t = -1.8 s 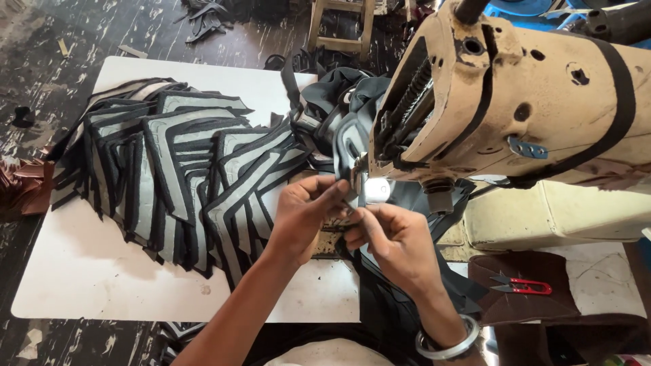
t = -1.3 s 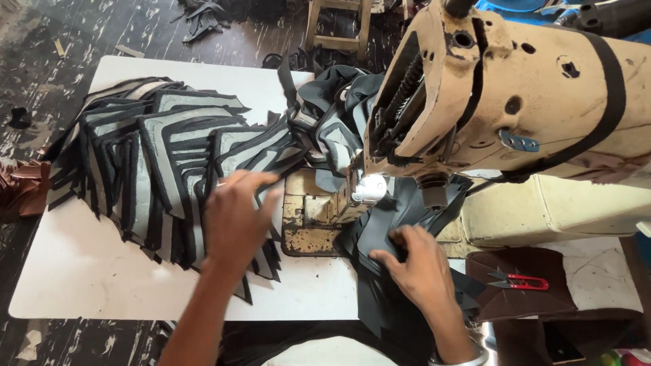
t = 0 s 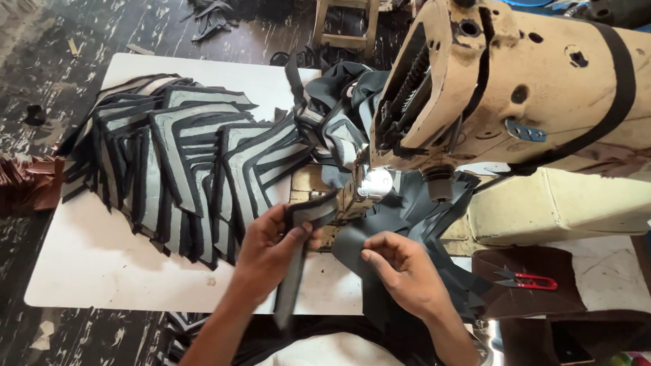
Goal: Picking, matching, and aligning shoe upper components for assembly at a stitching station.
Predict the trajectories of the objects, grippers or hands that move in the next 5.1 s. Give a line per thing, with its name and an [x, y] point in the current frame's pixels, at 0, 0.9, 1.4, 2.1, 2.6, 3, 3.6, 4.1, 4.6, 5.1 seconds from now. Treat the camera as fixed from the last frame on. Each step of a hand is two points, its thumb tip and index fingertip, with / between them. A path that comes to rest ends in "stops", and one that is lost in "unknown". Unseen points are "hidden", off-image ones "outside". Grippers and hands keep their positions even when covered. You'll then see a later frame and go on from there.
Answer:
grey and black chevron shoe piece: [300, 219] [342, 266] [338, 276] [333, 301] [342, 268] [355, 224] [354, 184] [355, 183] [350, 132] [348, 101]
grey and black chevron shoe piece: [239, 163] [239, 163] [239, 163] [239, 163] [239, 163] [239, 163] [239, 163] [239, 163] [239, 163] [250, 173]
black lining piece: [354, 244] [350, 289] hidden hidden hidden hidden hidden hidden hidden hidden
left hand: [308, 230]/[314, 215] [335, 260]/[345, 250] [340, 249]/[343, 236] [358, 218]/[360, 198] [358, 193]/[347, 156] [349, 219]/[352, 197] [352, 173]/[348, 156] [340, 220]/[344, 210] [351, 193]/[354, 188] [304, 152]/[298, 145]
right hand: [365, 258]/[359, 253] [367, 281]/[366, 283] [357, 295]/[353, 289] [341, 335]/[352, 337] [350, 292]/[352, 288] [366, 245]/[362, 238] [369, 202]/[362, 204] [357, 244]/[350, 242] [362, 221]/[354, 215] [375, 236]/[381, 233]

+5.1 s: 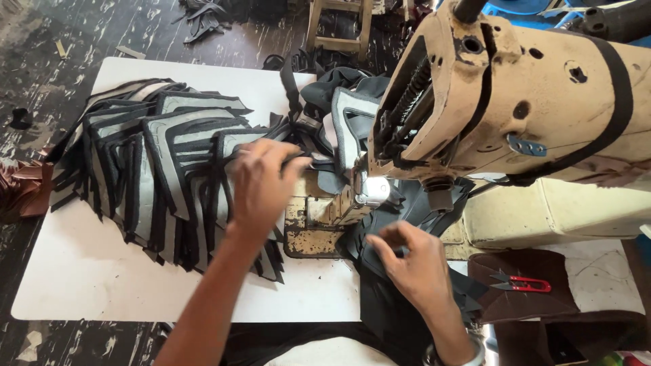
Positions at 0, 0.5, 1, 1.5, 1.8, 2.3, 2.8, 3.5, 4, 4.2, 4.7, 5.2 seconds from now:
grey and black chevron shoe piece: [247, 181] [257, 192] [310, 247] [347, 286] [341, 301] [333, 317] [343, 269] [353, 204] [352, 202] [350, 196] [347, 151] [345, 136]
black lining piece: [381, 239] [385, 245] [376, 241] [366, 311] hidden hidden hidden hidden hidden hidden hidden hidden
left hand: [300, 158]/[293, 151] [266, 174]/[261, 185] [300, 228]/[313, 229] [341, 246]/[350, 247] [343, 241]/[346, 226] [346, 214]/[347, 195] [349, 212]/[351, 190] [349, 210]/[347, 195] [344, 220]/[347, 202] [336, 234]/[341, 219] [339, 211]/[344, 199] [330, 168]/[326, 163]
right hand: [371, 241]/[378, 238] [401, 255]/[403, 261] [383, 260]/[387, 259] [362, 304]/[357, 302] [357, 329]/[356, 328] [343, 343]/[345, 347] [355, 293]/[351, 288] [373, 213]/[371, 215] [356, 247]/[355, 236] [352, 260]/[350, 255] [355, 231]/[350, 229] [366, 229]/[362, 236]

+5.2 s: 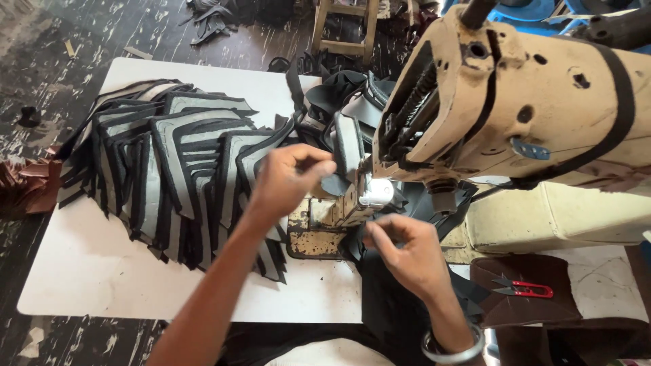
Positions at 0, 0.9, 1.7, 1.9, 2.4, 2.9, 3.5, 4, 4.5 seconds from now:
grey and black chevron shoe piece: [247, 163] [236, 192] [342, 257] [349, 249] [358, 282] [343, 297] [340, 304] [345, 257] [356, 213]
black lining piece: hidden [381, 247] [367, 250] [366, 244] [355, 305] hidden hidden hidden hidden
left hand: [333, 167]/[330, 162] [251, 185]/[249, 173] [332, 253]/[345, 244] [346, 246]/[359, 252] [350, 285]/[356, 255] [343, 238]/[346, 218] [359, 206]/[361, 192] [353, 216]/[354, 188] [350, 221]/[351, 204]
right hand: [368, 229]/[364, 235] [380, 269]/[394, 264] [374, 261]/[377, 264] [369, 263]/[365, 262] [374, 293]/[369, 289] [354, 321]/[355, 310] [352, 324]/[353, 324] [356, 278]/[356, 275] [369, 222]/[364, 225]

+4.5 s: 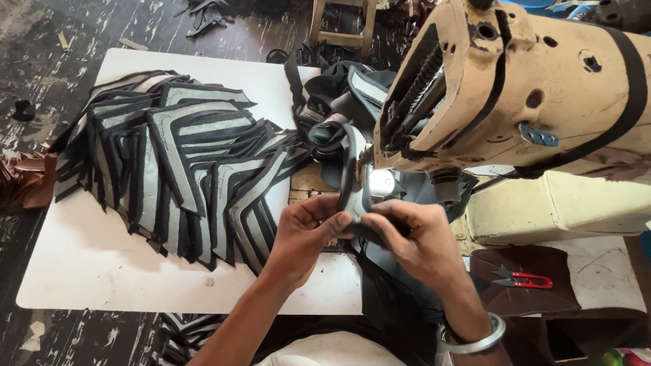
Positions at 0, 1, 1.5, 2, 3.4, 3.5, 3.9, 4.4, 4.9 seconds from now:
grey and black chevron shoe piece: [355, 208] [355, 182] [364, 110] [357, 99] stops
grey and black chevron shoe piece: [235, 210] [235, 210] [235, 210] [252, 196] [343, 251] [344, 253] [343, 291] [333, 324] [336, 288]
black lining piece: hidden hidden hidden [381, 235] [356, 238] [356, 242] hidden hidden hidden
left hand: [349, 216]/[350, 200] [338, 225]/[342, 208] [348, 180]/[351, 173] [265, 191]/[258, 180] [338, 235]/[348, 232] [342, 237]/[353, 230] [343, 245]/[349, 233] [345, 232]/[345, 204] [350, 194]/[341, 164]
right hand: [368, 217]/[363, 220] [353, 252]/[348, 244] [369, 206]/[356, 206] [374, 259]/[397, 247] [362, 256]/[352, 250] [357, 261]/[351, 254] [358, 313]/[354, 301] [344, 359]/[356, 355] [347, 318]/[354, 311]

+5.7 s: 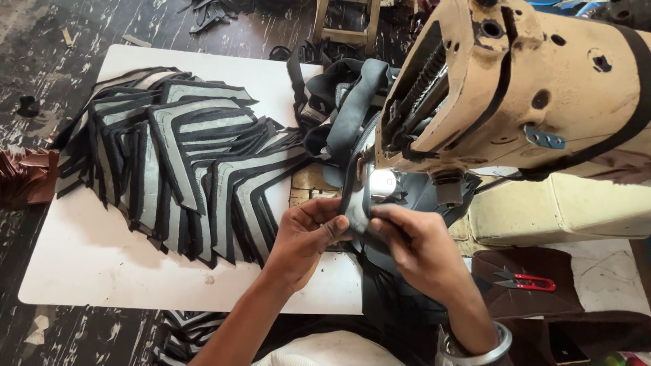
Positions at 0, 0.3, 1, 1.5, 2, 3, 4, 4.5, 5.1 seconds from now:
grey and black chevron shoe piece: [356, 216] [361, 195] [354, 197] [357, 142] [355, 112] [361, 108] stops
grey and black chevron shoe piece: [224, 171] [224, 171] [224, 171] [224, 171] [224, 171] [224, 183] [358, 268] [345, 276] [338, 313]
black lining piece: hidden hidden hidden hidden hidden [392, 247] [374, 289] hidden hidden
left hand: [345, 222]/[349, 205] [353, 193]/[348, 179] [342, 222]/[347, 207] [344, 208]/[346, 200] [346, 158]/[343, 161] [212, 156]/[233, 159] [344, 259]/[361, 243] [342, 253]/[348, 229] [345, 231]/[343, 205]
right hand: [377, 232]/[369, 218] [375, 205]/[373, 208] [357, 251]/[353, 240] [353, 233]/[346, 230] [369, 202]/[359, 209] [405, 265]/[409, 256] [379, 275]/[373, 270] [358, 299]/[356, 291] [347, 344]/[356, 341]

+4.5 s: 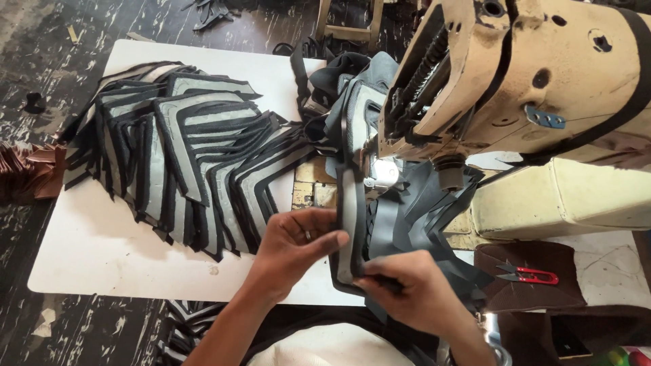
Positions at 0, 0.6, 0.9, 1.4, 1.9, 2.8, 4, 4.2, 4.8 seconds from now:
grey and black chevron shoe piece: [346, 266] [338, 303] [334, 301] [343, 256] [355, 213] [358, 189] [359, 117] stops
grey and black chevron shoe piece: [246, 183] [246, 183] [246, 183] [246, 183] [246, 183] [246, 183] [246, 183] [246, 183] [261, 205]
black lining piece: hidden hidden hidden hidden hidden hidden hidden [386, 244] [358, 243]
left hand: [343, 243]/[349, 220] [346, 221]/[344, 197] [356, 205]/[361, 189] [354, 164]/[346, 143] [347, 210]/[350, 186] [350, 204]/[353, 183] [332, 163]/[332, 157] [263, 185]/[249, 167] [274, 207]/[259, 199]
right hand: [358, 290]/[356, 282] [347, 334]/[356, 332] [344, 330]/[357, 334] [352, 278]/[355, 275] [364, 225]/[364, 219] [361, 222]/[357, 218] [371, 244]/[376, 243] [391, 269]/[408, 265] [367, 259]/[367, 257]

